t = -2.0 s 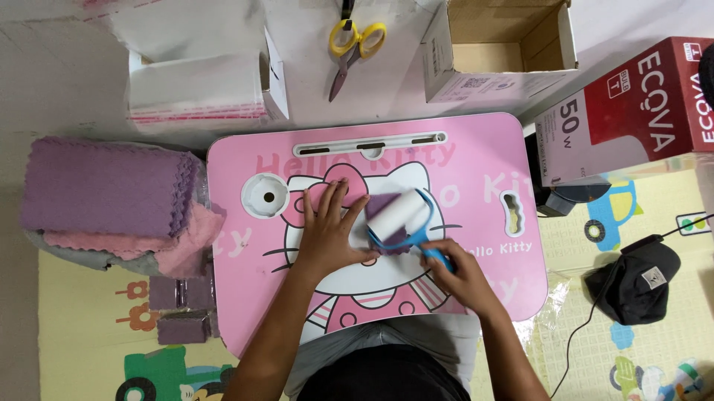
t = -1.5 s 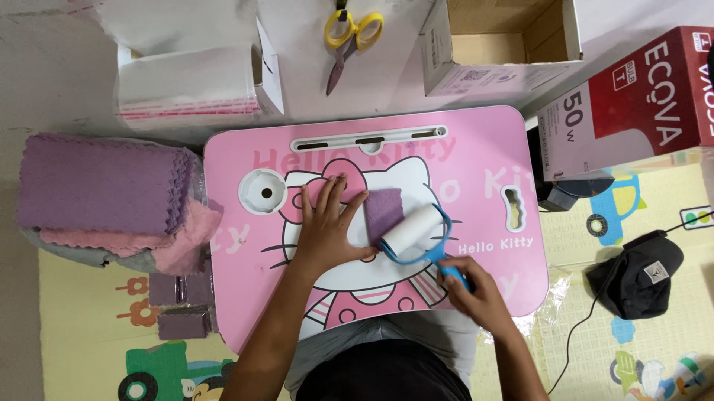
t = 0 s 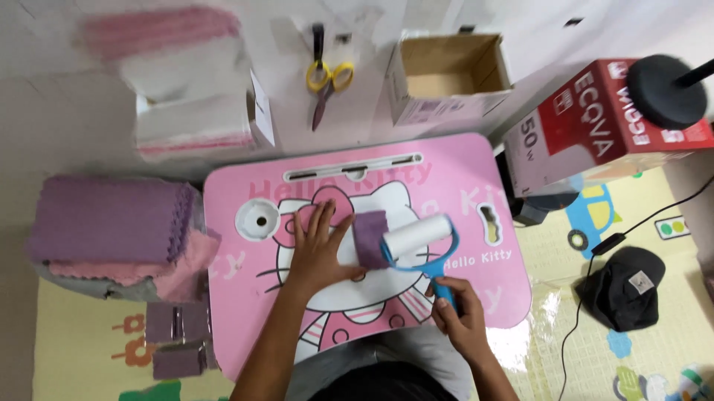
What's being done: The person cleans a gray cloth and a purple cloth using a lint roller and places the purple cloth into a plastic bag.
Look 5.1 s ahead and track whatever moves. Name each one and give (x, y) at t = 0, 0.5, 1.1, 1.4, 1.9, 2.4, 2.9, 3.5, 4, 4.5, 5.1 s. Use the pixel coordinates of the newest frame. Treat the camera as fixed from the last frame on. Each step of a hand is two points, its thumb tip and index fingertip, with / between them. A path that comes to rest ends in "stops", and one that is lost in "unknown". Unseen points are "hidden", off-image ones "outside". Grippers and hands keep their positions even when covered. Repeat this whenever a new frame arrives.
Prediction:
blue lint roller: (425, 253) (477, 117) (458, 94) (460, 88) (469, 98) stops
left hand: (364, 273)/(350, 215) (367, 271)/(352, 218) (367, 267)/(352, 215) (367, 267)/(352, 215) (366, 260)/(354, 212) (255, 159)/(250, 132) (232, 138)/(219, 95) (192, 102)/(192, 61) (177, 74)/(190, 67) (170, 59)/(174, 55) (291, 188)/(281, 180)
right hand: (440, 300)/(439, 281) (478, 185)/(492, 143) (476, 122)/(466, 76) (483, 102)/(465, 64) (536, 124)/(538, 97) (402, 229)/(411, 203) (406, 226)/(411, 206) (407, 226)/(409, 209) (405, 225)/(407, 209) (404, 226)/(407, 210) (406, 227)/(411, 204)

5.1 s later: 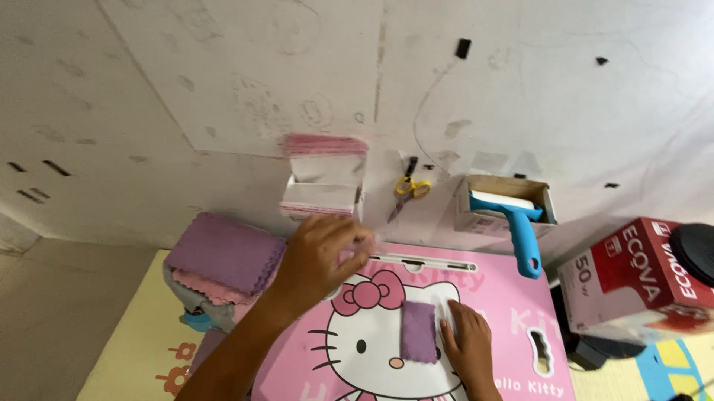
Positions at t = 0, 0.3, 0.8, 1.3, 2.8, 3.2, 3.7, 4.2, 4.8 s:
small folded purple cloth: (419, 332) (419, 332) (419, 332) (419, 332) (403, 330) (429, 316) (426, 307) (414, 311) (409, 315)
clear plastic bag: (355, 258) (375, 314) (389, 360) (381, 320) (371, 329) (381, 329) (386, 329) stops
left hand: (373, 250)/(367, 244) (384, 306)/(384, 307) (387, 338)/(394, 347) (370, 330)/(374, 314) (368, 319)/(372, 310) (371, 319)/(373, 306) (384, 328)/(386, 315) (390, 334)/(391, 323) (390, 326)/(391, 317)
right hand: (441, 323)/(449, 304) (451, 326)/(458, 303) (400, 351)/(403, 342) (406, 331)/(406, 329) (412, 333)/(416, 317) (434, 316)/(441, 307) (425, 310)/(432, 300) (413, 316)/(417, 305) (410, 320)/(413, 308)

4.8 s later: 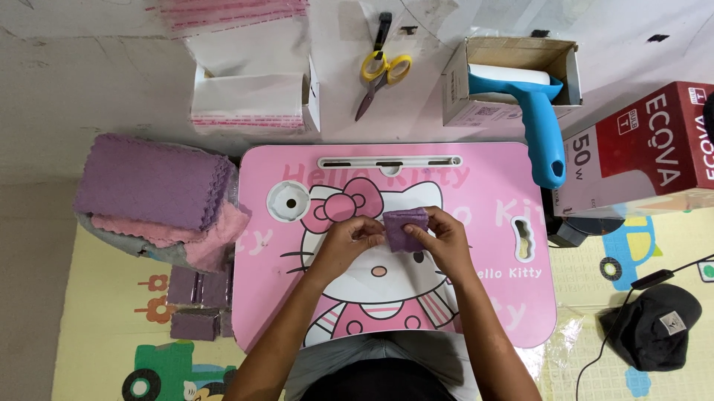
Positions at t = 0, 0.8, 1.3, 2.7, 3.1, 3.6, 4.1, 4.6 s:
small folded purple cloth: (406, 229) (401, 240) (393, 244) (394, 231) (389, 231) (382, 234) (380, 239) (377, 242)
clear plastic bag: (385, 245) (381, 247) (381, 246) (376, 229) (376, 229) (381, 234) (385, 240) (389, 244)
left hand: (385, 240)/(385, 230) (377, 233)/(378, 227) (377, 234)/(379, 226) (357, 227)/(354, 210) (356, 232)/(353, 214) (368, 242)/(357, 209) (372, 243)/(366, 216) (374, 244)/(369, 219)
right hand: (406, 230)/(409, 218) (400, 237)/(400, 231) (398, 239)/(398, 219) (402, 241)/(409, 215) (399, 238)/(405, 219) (393, 245)/(403, 221) (393, 248)/(398, 225) (389, 246)/(397, 223)

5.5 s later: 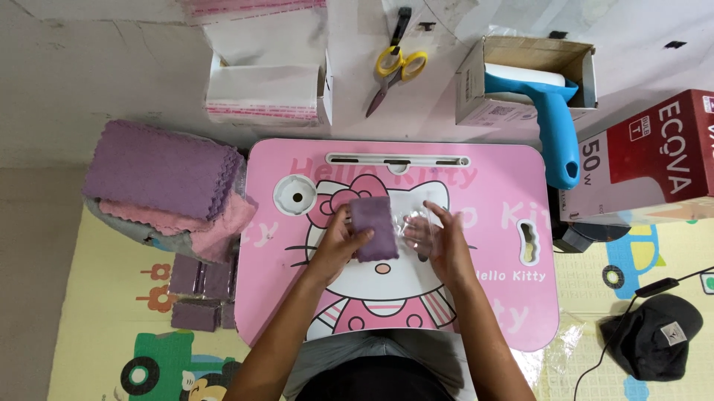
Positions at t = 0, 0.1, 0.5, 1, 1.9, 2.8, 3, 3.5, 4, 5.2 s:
small folded purple cloth: (374, 228) (373, 225) (388, 238) (393, 248) (393, 250) (391, 254) (392, 253) (392, 248) (389, 244) (388, 233)
clear plastic bag: (389, 228) (388, 223) (395, 227) (395, 235) (394, 239) (393, 251) (394, 253) (393, 247) (389, 243) (388, 232)
left hand: (372, 232)/(365, 207) (369, 225)/(363, 202) (364, 228)/(361, 213) (371, 230)/(381, 223) (365, 228)/(377, 223) (364, 236)/(370, 230) (361, 239)/(366, 236) (369, 244)/(368, 236) (363, 242)/(364, 207) (376, 245)/(373, 232)
right hand: (462, 210)/(426, 203) (473, 215)/(418, 206) (425, 231)/(415, 227) (422, 228)/(408, 224) (420, 234)/(409, 224) (424, 238)/(418, 234) (426, 245)/(421, 242) (422, 241)/(420, 221) (414, 256)/(414, 217) (421, 236)/(430, 214)

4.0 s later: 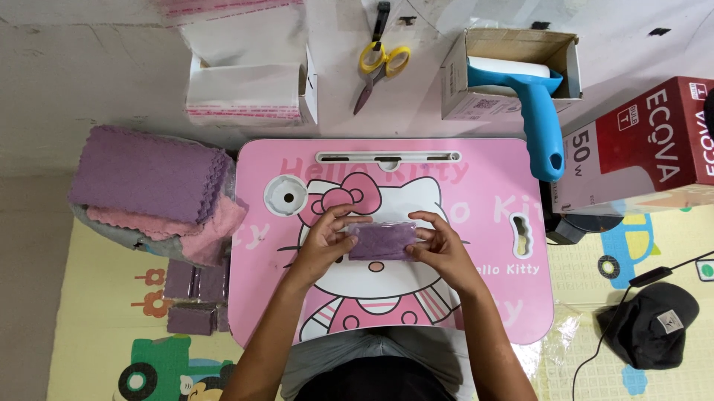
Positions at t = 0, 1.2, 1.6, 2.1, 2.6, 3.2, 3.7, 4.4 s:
small folded purple cloth: (383, 242) (381, 231) (378, 238) (363, 238) (285, 242) (200, 297) (231, 294) (223, 293)
clear plastic bag: (383, 241) (381, 230) (378, 236) (363, 238) (285, 242) (200, 297) (231, 294) (223, 293)
left hand: (357, 240)/(356, 206) (371, 243)/(367, 231) (364, 246)/(361, 234) (342, 244)/(340, 244) (266, 260)/(267, 257) (194, 318)/(198, 312) (215, 304)/(217, 305) (205, 296)/(194, 285)
right hand: (409, 253)/(408, 214) (414, 233)/(422, 210) (408, 242)/(405, 222) (394, 239)/(392, 222) (363, 222)/(357, 206) (356, 199)/(353, 190) (354, 195)/(353, 186) (353, 194)/(350, 183)

